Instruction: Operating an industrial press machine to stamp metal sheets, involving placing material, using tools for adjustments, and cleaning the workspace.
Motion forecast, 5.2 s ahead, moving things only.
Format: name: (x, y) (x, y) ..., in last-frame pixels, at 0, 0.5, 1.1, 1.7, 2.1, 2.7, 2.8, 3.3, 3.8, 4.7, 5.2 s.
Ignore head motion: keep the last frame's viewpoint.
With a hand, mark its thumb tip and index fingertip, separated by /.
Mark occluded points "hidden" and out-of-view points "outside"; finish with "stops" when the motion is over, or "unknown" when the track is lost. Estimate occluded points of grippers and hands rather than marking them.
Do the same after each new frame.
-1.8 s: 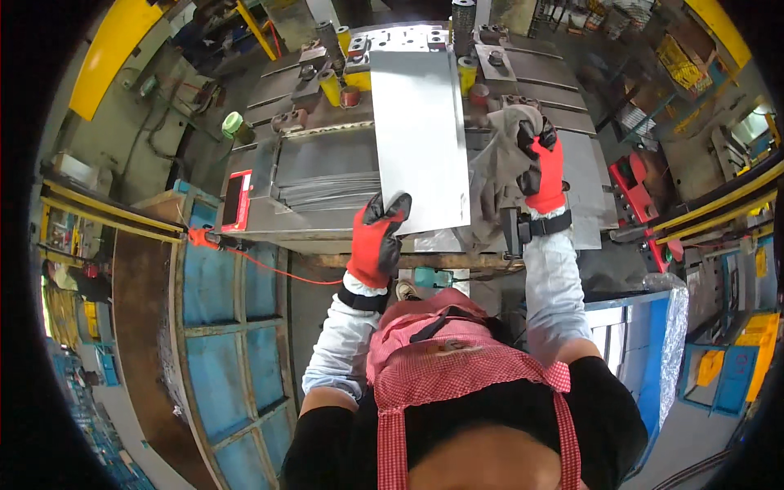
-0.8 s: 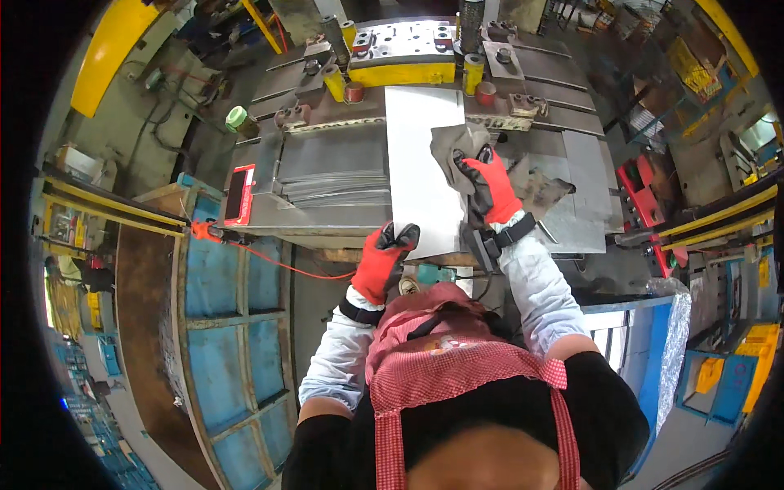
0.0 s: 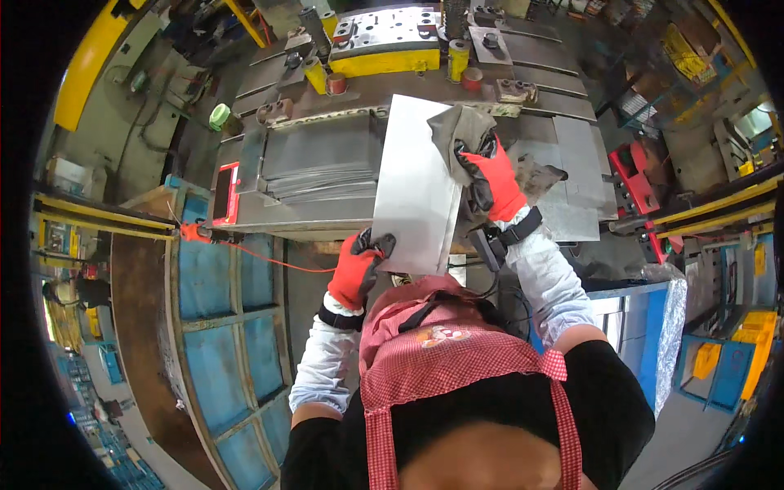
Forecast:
rectangular metal sheet: (416, 184) (417, 177) (423, 150) (423, 145) (402, 131) (422, 155) (422, 167) (387, 157) (385, 155) (294, 172) (300, 210)
grey wiping rag: (463, 145) (501, 164) (470, 159) (460, 210) (447, 228) (465, 162) (471, 153) (443, 233) (433, 198) (478, 200) (519, 158)
stained grey-brown rag: (539, 178) (539, 178) (539, 178) (539, 178) (539, 178) (539, 178) (539, 178) (539, 178) (539, 178) (537, 174) (566, 135)
left hand: (386, 243)/(391, 229) (382, 248)/(385, 239) (393, 210)/(395, 200) (399, 196)/(399, 189) (387, 189)/(385, 177) (384, 213)/(390, 201) (388, 222)/(387, 207) (370, 221)/(370, 208) (362, 213)/(365, 204) (293, 218)/(294, 209) (297, 255)/(298, 246)
right hand: (460, 147)/(470, 122) (532, 131)/(527, 113) (464, 136)/(459, 131) (442, 192)/(448, 191) (454, 226)/(465, 196) (472, 159)/(471, 131) (483, 146)/(484, 120) (454, 232)/(442, 207) (448, 212)/(438, 190) (493, 200)/(504, 162) (561, 156)/(584, 136)

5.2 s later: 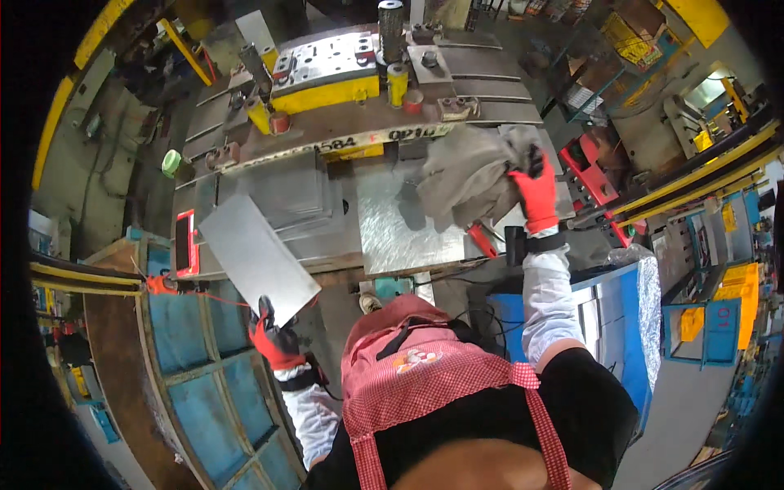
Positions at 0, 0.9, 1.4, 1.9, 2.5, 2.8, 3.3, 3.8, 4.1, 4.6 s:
rectangular metal sheet: (258, 257) (278, 239) (290, 234) (287, 242) (304, 222) (308, 177) (328, 84) (328, 85) (314, 88) (321, 87)
grey wiping rag: (468, 174) (490, 88) stops
red-handled metal pickup tool: (481, 239) (461, 209) (465, 205) (447, 200) (469, 220) (470, 222) (465, 185) (351, 73) (358, 77) (401, 128)
left hand: (262, 303)/(262, 293) (278, 289)/(276, 277) (297, 292)/(284, 277) (282, 290)/(286, 282) (296, 286)/(298, 277) (298, 246)/(298, 229) (321, 133)/(314, 115) (315, 124)/(312, 114) (303, 131)/(322, 125) (307, 125)/(327, 122)
right hand: (510, 169)/(531, 144) (470, 245)/(483, 212) (478, 234)/(477, 210) (463, 221)/(465, 216) (486, 246)/(485, 235) (484, 266)/(481, 252) (470, 244)/(471, 221) (359, 124)/(372, 112) (362, 121)/(370, 115) (414, 173)/(417, 160)

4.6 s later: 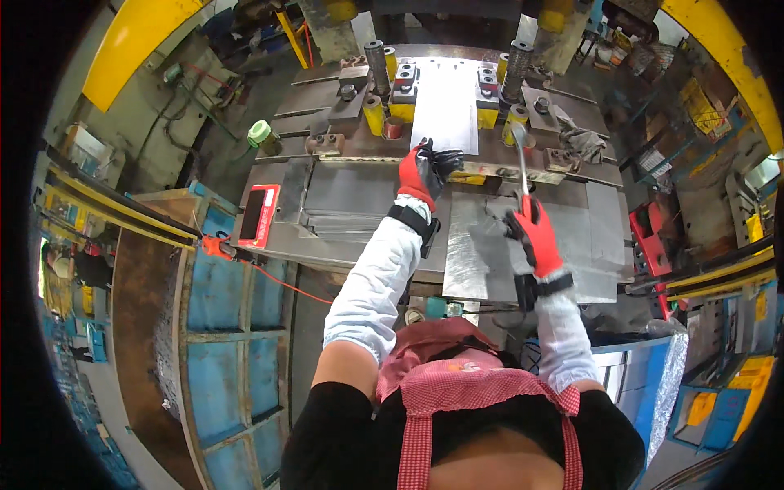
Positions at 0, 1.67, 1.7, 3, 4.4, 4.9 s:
red-handled metal pickup tool: (523, 171) (547, 242) (547, 242) (546, 243) (487, 93) (531, 232)
left hand: (424, 140)/(443, 142) (420, 134)/(433, 132) (420, 134)/(433, 133) (415, 137)/(427, 136) (430, 138)/(444, 141) (420, 142)/(436, 144)
right hand: (515, 212)/(518, 200) (542, 271)/(560, 256) (542, 272)/(560, 257) (541, 272)/(560, 258) (497, 119)/(494, 117) (534, 275)/(541, 251)

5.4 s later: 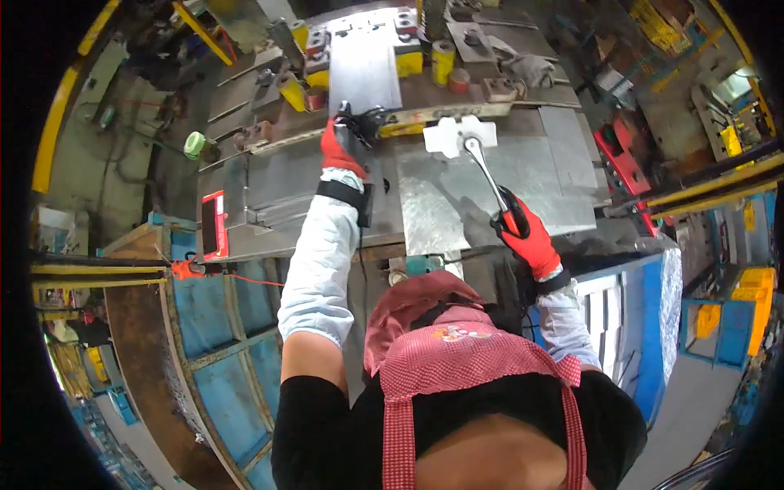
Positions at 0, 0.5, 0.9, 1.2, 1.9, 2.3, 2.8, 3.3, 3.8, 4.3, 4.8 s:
rectangular metal sheet: (364, 71) (364, 63) (370, 43) stops
red-handled metal pickup tool: (489, 178) (488, 175) (519, 187) (521, 184) (519, 182) (519, 182) (518, 183) (518, 183) (515, 169) (385, 32) (511, 162)
left hand: (350, 104)/(370, 102) (348, 95)/(368, 95) (349, 69)/(364, 65) (338, 93)/(356, 88) (359, 246)/(348, 225) (359, 245)/(348, 225) (359, 243)/(347, 223) (359, 243)/(346, 224) (361, 244)/(350, 225) (360, 246)/(352, 225) (359, 251)/(348, 230)
right hand: (504, 229)/(507, 192) (494, 213)/(492, 201) (512, 222)/(511, 213) (517, 216)/(516, 212) (512, 210)/(516, 212) (511, 211)/(513, 210) (510, 212)/(514, 211) (510, 210)/(513, 210) (509, 206)/(512, 187) (398, 40)/(399, 46) (521, 199)/(518, 180)

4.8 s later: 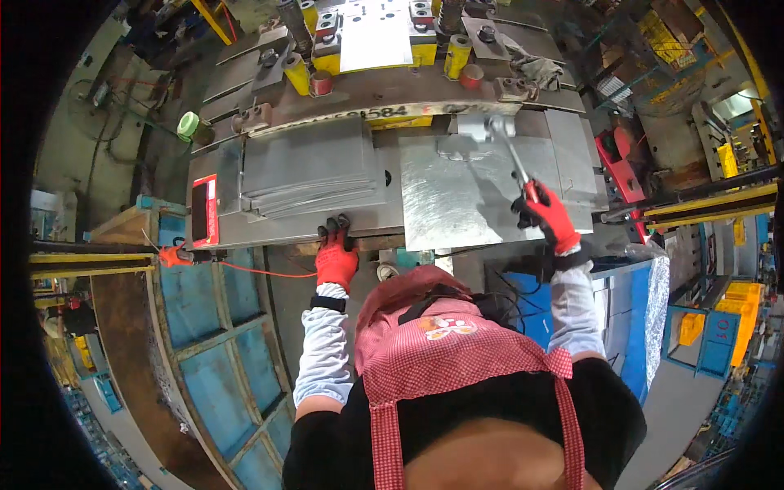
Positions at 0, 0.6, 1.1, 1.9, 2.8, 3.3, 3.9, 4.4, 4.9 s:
rectangular metal sheet: (375, 36) (375, 36) (381, 32) (390, 166) (379, 43) stops
red-handled metal pickup tool: (516, 162) (527, 163) (490, 175) (444, 174) (455, 52) (535, 186) stops
small stamped metal piece: (485, 125) (463, 147) stops
left hand: (355, 244)/(344, 222) (366, 226)/(358, 215) (385, 52)/(393, 51) (329, 108)/(341, 97) (345, 86)/(372, 85) stops
right hand: (525, 199)/(521, 180) (521, 199)/(522, 184) (498, 223)/(505, 192) (484, 226)/(471, 183) (456, 96)/(454, 82) (531, 215)/(540, 195) stops

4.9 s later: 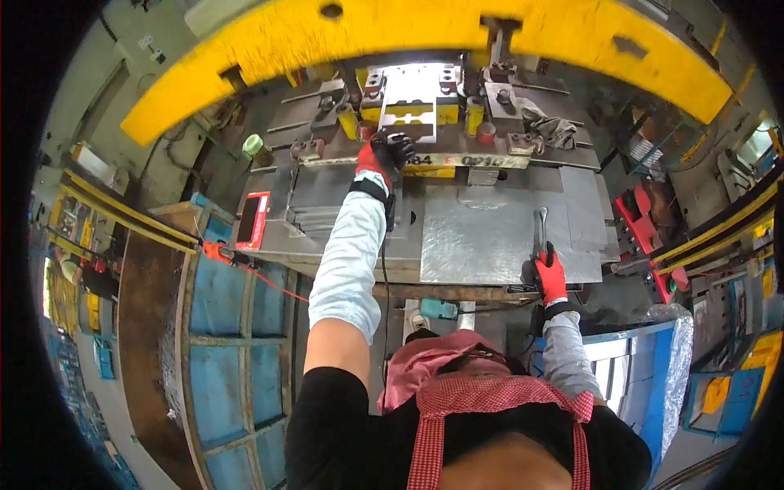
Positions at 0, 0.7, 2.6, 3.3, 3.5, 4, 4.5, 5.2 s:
red-handled metal pickup tool: (543, 234) (458, 103) (524, 221) (539, 229) (532, 226) (532, 221) (535, 224) (529, 228)
orange air blow gun with hose: (216, 251) (216, 251) (216, 251) (216, 251) (216, 251) (211, 250) (205, 248) (257, 270)
left hand: (379, 131)/(399, 133) (383, 140)/(403, 139) (243, 265)/(245, 267) (216, 262)/(216, 261) (221, 275)/(225, 272) (228, 255)/(221, 258) (221, 254)/(219, 253) (275, 292)/(273, 280)
right hand: (538, 259)/(550, 243) (464, 139)/(466, 117) (526, 242)/(524, 240) (537, 253)/(541, 245) (529, 253)/(534, 242) (527, 244)/(528, 238) (530, 249)/(533, 241) (525, 254)/(527, 250)

